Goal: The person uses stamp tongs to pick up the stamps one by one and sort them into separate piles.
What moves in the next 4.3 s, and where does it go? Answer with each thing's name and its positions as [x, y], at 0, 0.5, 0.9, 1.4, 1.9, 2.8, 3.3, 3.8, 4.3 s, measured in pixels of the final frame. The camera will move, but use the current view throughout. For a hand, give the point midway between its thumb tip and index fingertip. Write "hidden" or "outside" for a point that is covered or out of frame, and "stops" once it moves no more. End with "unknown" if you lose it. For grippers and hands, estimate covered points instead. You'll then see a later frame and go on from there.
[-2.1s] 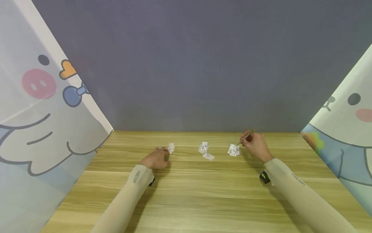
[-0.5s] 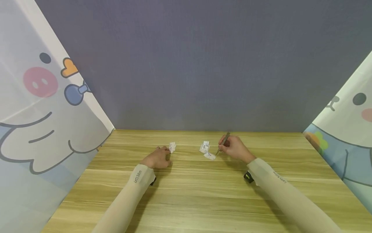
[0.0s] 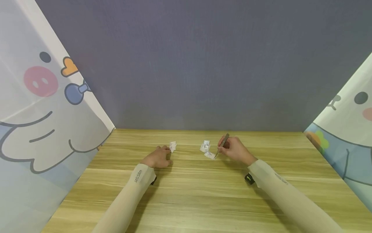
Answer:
metal stamp tongs: [221, 146] [222, 152] [221, 150] [222, 151] [221, 149] [222, 142] [221, 140] [219, 139] [222, 133]
small white stamp: [210, 155] [210, 155] [210, 154] [210, 154] [209, 151] [209, 150] [209, 150] [209, 149] [209, 143]
right hand: [219, 150] [219, 158] [218, 158] [220, 157] [218, 156] [220, 144] [219, 142] [216, 141] [219, 135]

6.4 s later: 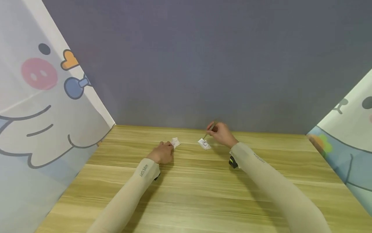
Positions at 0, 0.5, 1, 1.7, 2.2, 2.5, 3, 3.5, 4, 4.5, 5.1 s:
metal stamp tongs: [209, 131] [208, 131] [208, 131] [226, 122] [242, 127] [247, 132] [247, 137] [242, 136] [226, 137] [219, 136] [220, 140]
small white stamp: [203, 142] [203, 142] [203, 143] [212, 135] [228, 138] [235, 143] [237, 148] [238, 149] hidden hidden hidden
left hand: [172, 152] [171, 152] [171, 152] [171, 153] [171, 153] [171, 153] [171, 153] [171, 153] [171, 153] [172, 153] [199, 152]
right hand: [207, 133] [205, 133] [205, 133] [219, 126] [237, 130] [244, 134] [246, 140] [240, 139] [224, 140] [217, 139] [217, 143]

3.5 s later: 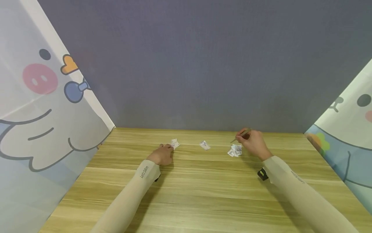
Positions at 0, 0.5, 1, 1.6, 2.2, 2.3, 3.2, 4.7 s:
metal stamp tongs: [240, 135] [224, 137] [218, 136] [219, 140] [217, 141] [217, 140] [217, 131] [215, 135]
left hand: [171, 154] [171, 154] [171, 154] [198, 152] [202, 155] [201, 155] [201, 156] [173, 153]
right hand: [238, 139] [222, 140] [215, 140] [216, 143] [215, 143] [215, 142] [214, 134] [212, 137]

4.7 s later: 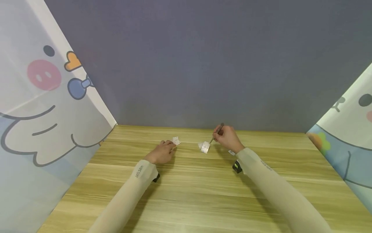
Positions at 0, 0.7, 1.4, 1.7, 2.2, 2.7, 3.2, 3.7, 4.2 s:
metal stamp tongs: [216, 133] [197, 126] [185, 131] [189, 128] [204, 130] [215, 133] [212, 135] [214, 131] [212, 132]
small white stamp: [205, 148] [185, 139] [175, 142] stops
right hand: [214, 136] [193, 129] [182, 132] [186, 130] [201, 133] [213, 135] [210, 139] [212, 132] [211, 132]

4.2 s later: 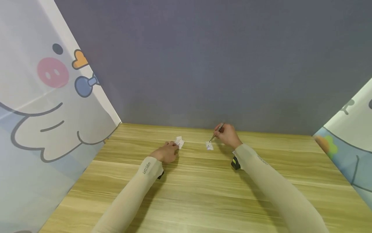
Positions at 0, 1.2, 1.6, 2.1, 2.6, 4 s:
metal stamp tongs: [216, 133] [224, 125] [235, 124] [235, 124] [204, 126] [209, 140]
small white stamp: [209, 146] [213, 140] [223, 141] [221, 138] [194, 140] [184, 142]
right hand: [215, 133] [222, 127] [231, 127] [230, 126] [202, 127] [208, 140]

